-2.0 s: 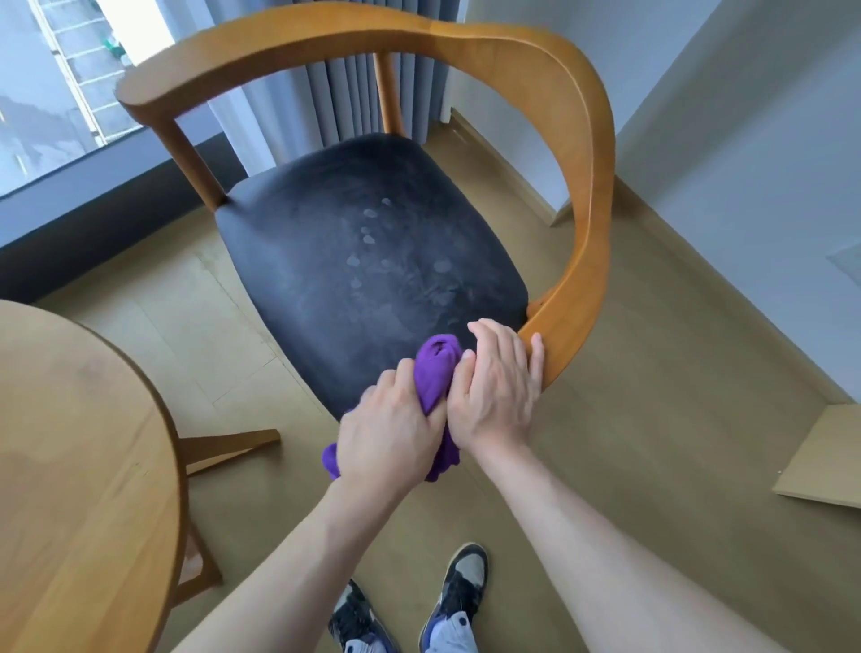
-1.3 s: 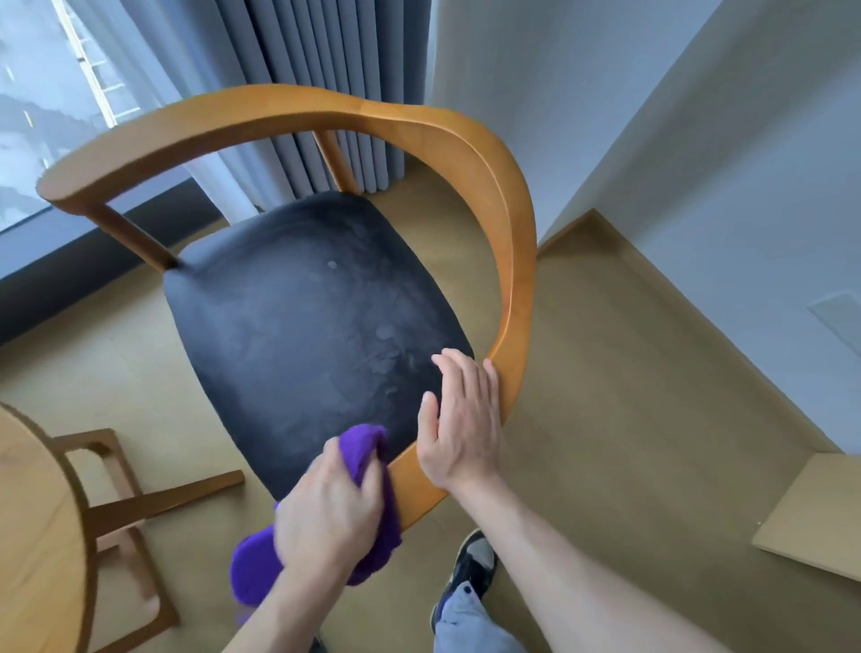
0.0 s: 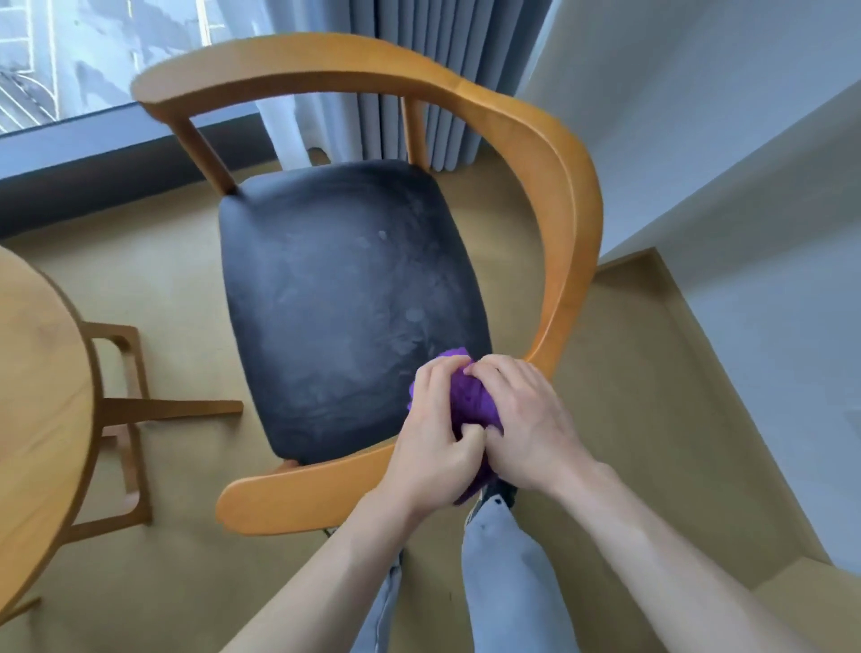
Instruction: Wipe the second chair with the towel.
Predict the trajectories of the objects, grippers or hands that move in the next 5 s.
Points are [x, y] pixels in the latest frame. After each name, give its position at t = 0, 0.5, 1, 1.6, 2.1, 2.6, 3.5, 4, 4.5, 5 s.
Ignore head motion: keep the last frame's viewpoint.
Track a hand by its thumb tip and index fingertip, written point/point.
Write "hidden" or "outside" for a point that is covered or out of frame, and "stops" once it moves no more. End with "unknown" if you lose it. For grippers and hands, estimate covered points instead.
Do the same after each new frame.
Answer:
purple towel: [468, 411] [546, 327] [550, 282] [546, 225] hidden hidden [417, 119] [406, 116] [243, 104] [305, 240]
left hand: [466, 432]/[476, 365] [511, 342]/[509, 328] [557, 317]/[554, 330] [603, 321]/[582, 298] unknown
right hand: [486, 434]/[470, 380] [560, 323]/[538, 295] [565, 296]/[558, 282] [561, 207]/[555, 199] unknown

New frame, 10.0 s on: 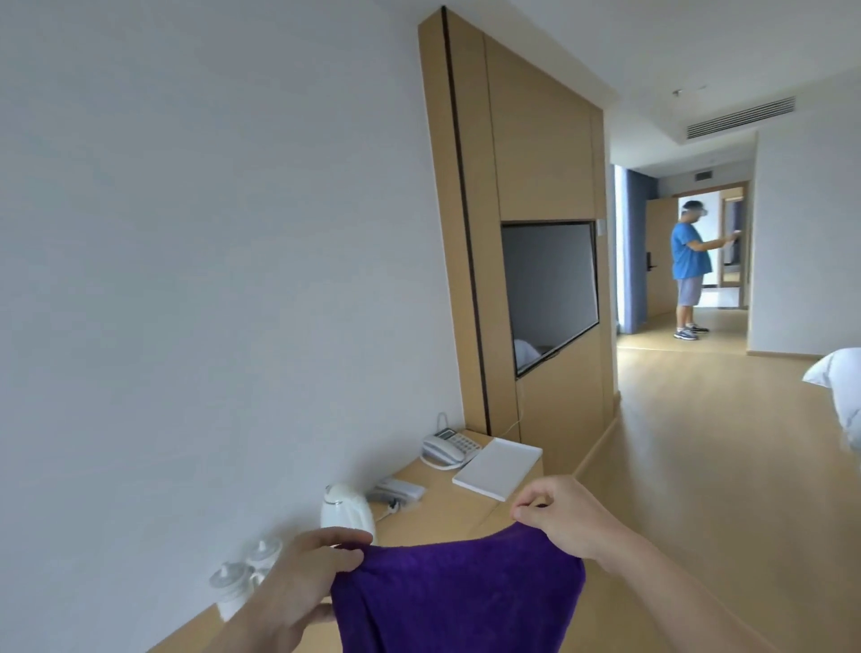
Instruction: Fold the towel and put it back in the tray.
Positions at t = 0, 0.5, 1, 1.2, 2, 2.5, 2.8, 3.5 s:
purple towel: [457, 599] [567, 469] [559, 416] [558, 398] [572, 367] [535, 360] [516, 364] [477, 362]
left hand: [356, 569]/[373, 556] [499, 466]/[502, 446] [511, 382]/[501, 395] [509, 365]/[502, 377] [569, 329]/[556, 339] [516, 345]/[513, 336] [496, 401]/[497, 402] [477, 363]/[478, 361]
right hand: [512, 509]/[508, 518] [608, 443]/[598, 432] [594, 371]/[601, 380] [587, 354]/[593, 363] [550, 333]/[542, 342] [518, 342]/[521, 337] [487, 340]/[497, 338] [472, 343]/[472, 345]

